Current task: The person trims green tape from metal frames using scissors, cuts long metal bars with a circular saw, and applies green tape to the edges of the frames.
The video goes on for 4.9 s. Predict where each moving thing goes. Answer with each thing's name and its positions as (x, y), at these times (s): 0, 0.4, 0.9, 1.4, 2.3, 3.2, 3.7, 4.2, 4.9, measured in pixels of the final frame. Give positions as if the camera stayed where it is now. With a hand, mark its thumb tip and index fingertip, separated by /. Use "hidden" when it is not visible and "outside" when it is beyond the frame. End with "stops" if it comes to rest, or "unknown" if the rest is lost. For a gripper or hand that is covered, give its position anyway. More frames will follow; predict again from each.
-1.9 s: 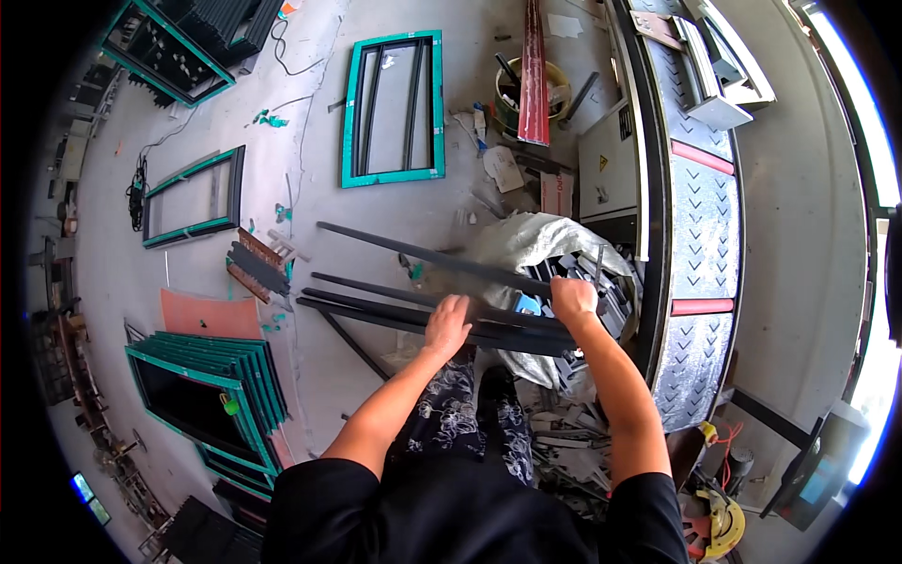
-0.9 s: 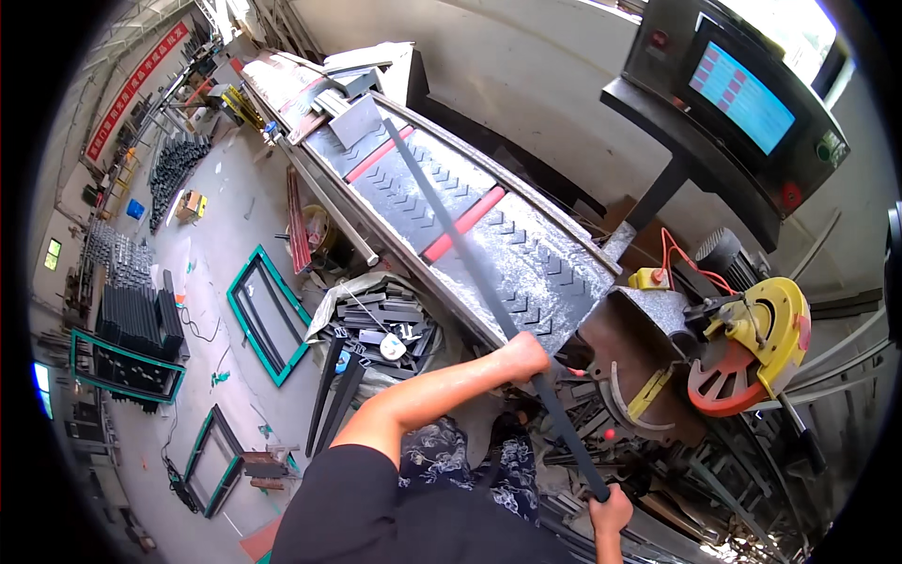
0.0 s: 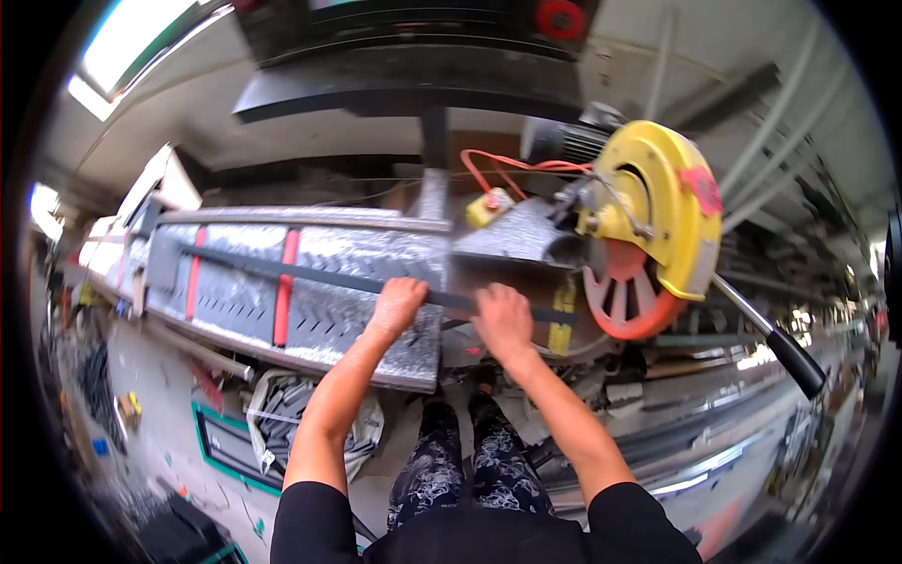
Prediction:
long dark metal bar: (369, 286) (373, 259) (378, 258) (383, 254) (373, 253) (370, 251) (340, 264) (332, 326) (301, 510)
yellow circular saw head: (651, 226) (651, 226) (665, 234) (661, 248) (588, 289) (592, 283) (659, 247) (682, 253) (703, 409)
left hand: (420, 299)/(420, 292) (431, 277)/(432, 264) (449, 278)/(451, 261) (454, 275)/(452, 261) (437, 271)/(437, 258) (438, 270)/(438, 256) (448, 291)/(446, 284) (441, 392)/(426, 360) (499, 484)/(464, 474)
right hand: (478, 318)/(484, 300) (623, 385)/(631, 374) (771, 359)/(784, 328) (736, 397)/(764, 378) (577, 424)/(585, 432) (579, 425)/(589, 431) (732, 373)/(754, 383) (762, 329)/(788, 336) (588, 472)/(583, 462)

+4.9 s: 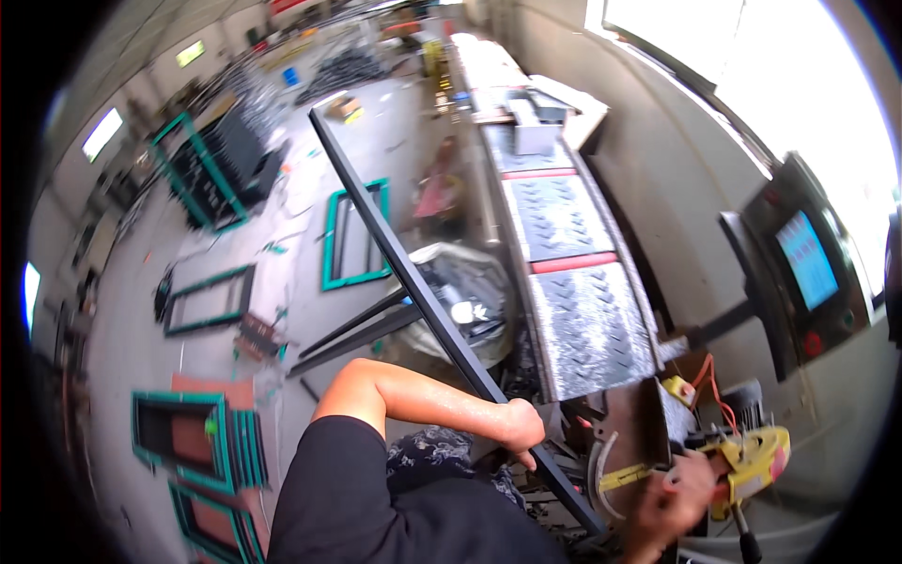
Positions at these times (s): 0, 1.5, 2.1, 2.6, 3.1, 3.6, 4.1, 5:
long dark metal bar: (430, 307) (340, 337) (347, 334) (315, 343) (252, 346) (163, 380) (164, 412) (164, 460)
left hand: (526, 469)/(517, 441) (326, 421)/(325, 430) (310, 396)/(311, 406) (287, 399)/(290, 406) (241, 447)/(245, 454) (222, 469)/(228, 475) (222, 491)/(228, 495) (182, 456)/(184, 466)
right hand: (664, 473)/(681, 456) (391, 317)/(400, 305) (392, 312)/(402, 303) (356, 320)/(359, 309) (306, 346)/(308, 336) (199, 373)/(204, 372) (197, 406)/(203, 404) (206, 475)/(210, 470)

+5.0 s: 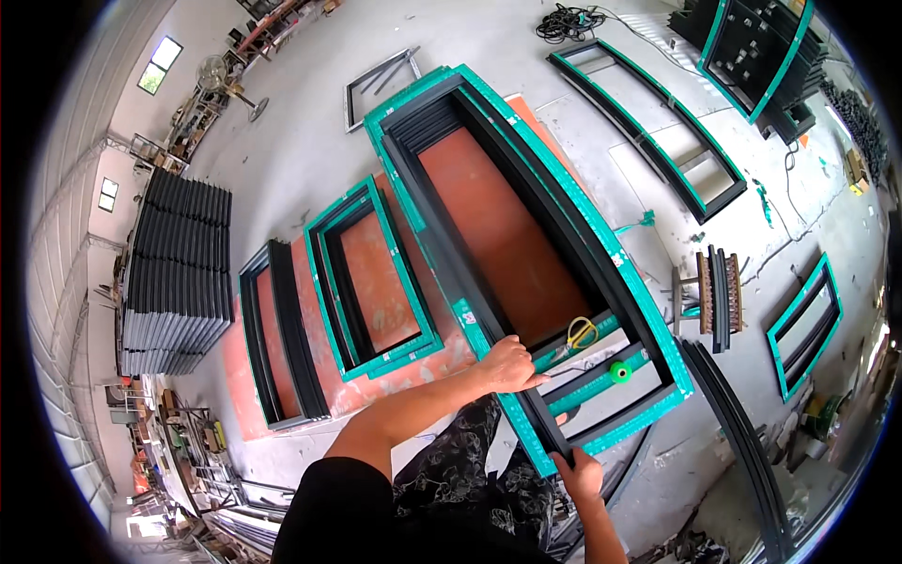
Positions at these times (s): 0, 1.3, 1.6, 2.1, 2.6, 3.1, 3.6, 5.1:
long dark metal bar: (462, 289) (445, 273) (448, 247) (456, 272) (461, 291) (460, 288) (458, 283) (442, 266)
left hand: (544, 379)/(515, 375) (471, 274)/(464, 271) (468, 268)/(464, 267) (432, 226)/(400, 226) (428, 223)/(399, 221) (429, 224)/(403, 222) (429, 223)/(398, 220) (413, 200)/(395, 215)
right hand: (554, 458)/(571, 459) (511, 392)/(524, 397) (522, 395)/(534, 390) (506, 379)/(519, 384) (499, 377)/(511, 378) (513, 416)/(520, 411) (514, 417)/(523, 411) (530, 450)/(542, 438)

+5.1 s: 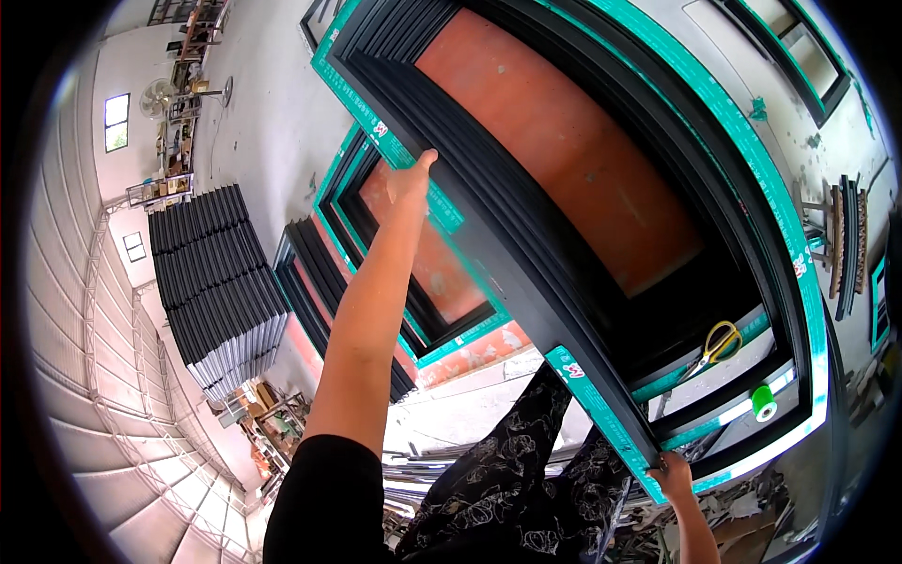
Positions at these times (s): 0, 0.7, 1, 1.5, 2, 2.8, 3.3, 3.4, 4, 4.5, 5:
long dark metal bar: (514, 275) (592, 335) (618, 360) (618, 360) hidden hidden hidden hidden hidden hidden hidden
long dark metal bar: hidden hidden (825, 425) (825, 425) (825, 425) (815, 431) (828, 447) (827, 451) hidden hidden (843, 124)
left hand: (432, 157)/(413, 182) (490, 193)/(453, 171) (685, 391)/(699, 372) (716, 455)/(723, 432) (705, 448)/(710, 428) (710, 476)/(700, 467) (747, 481)/(740, 477) (751, 480)/(744, 477) (812, 464)/(806, 458) (803, 474)/(791, 473) (843, 409)/(826, 422)
right hand: (646, 477)/(659, 459) (674, 469)/(679, 462) (733, 489)/(736, 485) (735, 504)/(734, 501) (810, 465)/(812, 461) (818, 453)/(820, 452) (826, 467)/(833, 461) (824, 479)/(831, 471) unknown

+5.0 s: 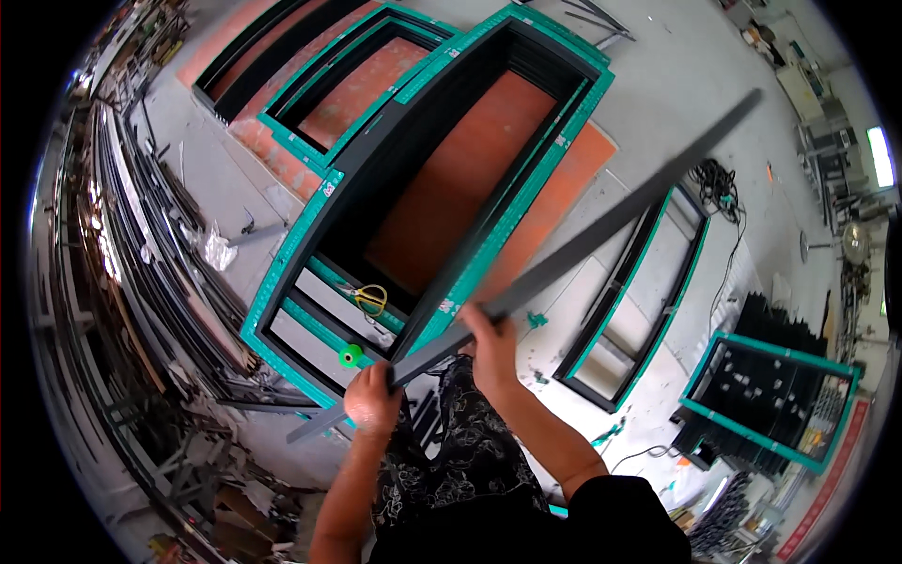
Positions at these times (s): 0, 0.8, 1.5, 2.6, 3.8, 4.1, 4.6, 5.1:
long dark metal bar: (543, 275) (493, 278) (528, 264) (527, 275) (545, 289) (541, 288) (547, 276) (547, 276)
green tape roll: (351, 355) (351, 355) (351, 355) (351, 355) (351, 355) (351, 355) (351, 355) (429, 292)
left hand: (402, 387)/(388, 367) (414, 361)/(396, 364) (435, 329)/(422, 327) (453, 329)/(430, 309) (445, 339)/(426, 314) (440, 337)/(426, 320) (421, 330)/(389, 319) (444, 292)/(422, 287)
right hand: (473, 308)/(474, 310) (495, 252)/(493, 232) (512, 231)/(512, 217) (521, 207)/(513, 204) (571, 185)/(544, 163) (570, 191)/(545, 170) (560, 197)/(533, 175) (460, 292)/(420, 264)

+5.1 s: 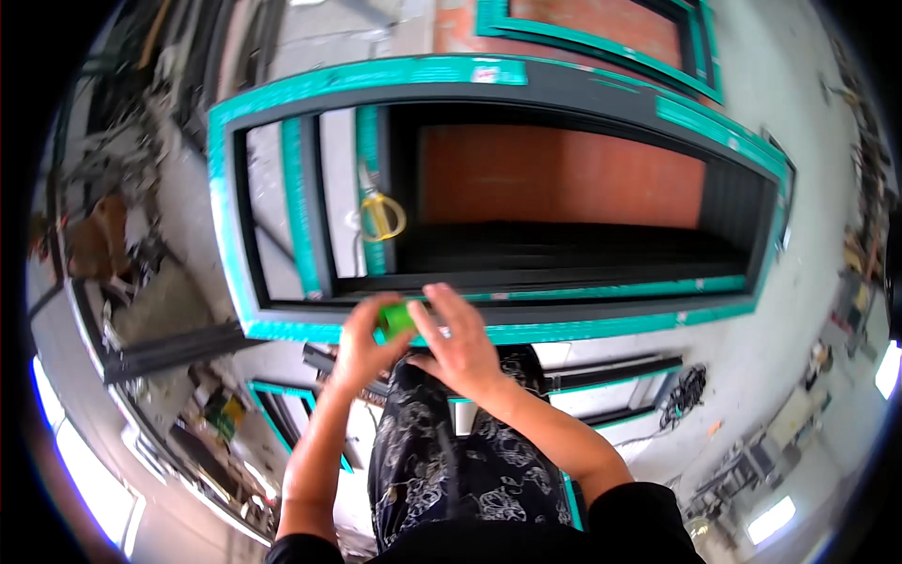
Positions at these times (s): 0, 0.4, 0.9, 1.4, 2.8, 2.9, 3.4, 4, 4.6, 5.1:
large green-taped metal frame: (507, 197) (507, 197) (565, 208) (544, 226) (569, 248) stops
green tape roll: (396, 320) (568, 356) (654, 313) (630, 327) (656, 393) (653, 399) (648, 427) (593, 417) (603, 319) (614, 326)
left hand: (411, 334)/(396, 298) (473, 320)/(462, 277) (480, 129)/(502, 65) (476, 127)/(492, 77) (630, 402)/(651, 372) (623, 409)/(648, 380) (633, 422)/(633, 413) (631, 365)/(626, 368) (597, 338)/(600, 329) (608, 338)/(632, 319)
right hand: (424, 354)/(415, 301) (554, 372)/(571, 336) (640, 329)/(648, 307) (615, 341)/(625, 324) (656, 399)/(639, 359) (655, 405)/(639, 362) (617, 437)/(665, 406) (592, 418)/(581, 403) (601, 322)/(592, 312) (593, 325)/(589, 318)

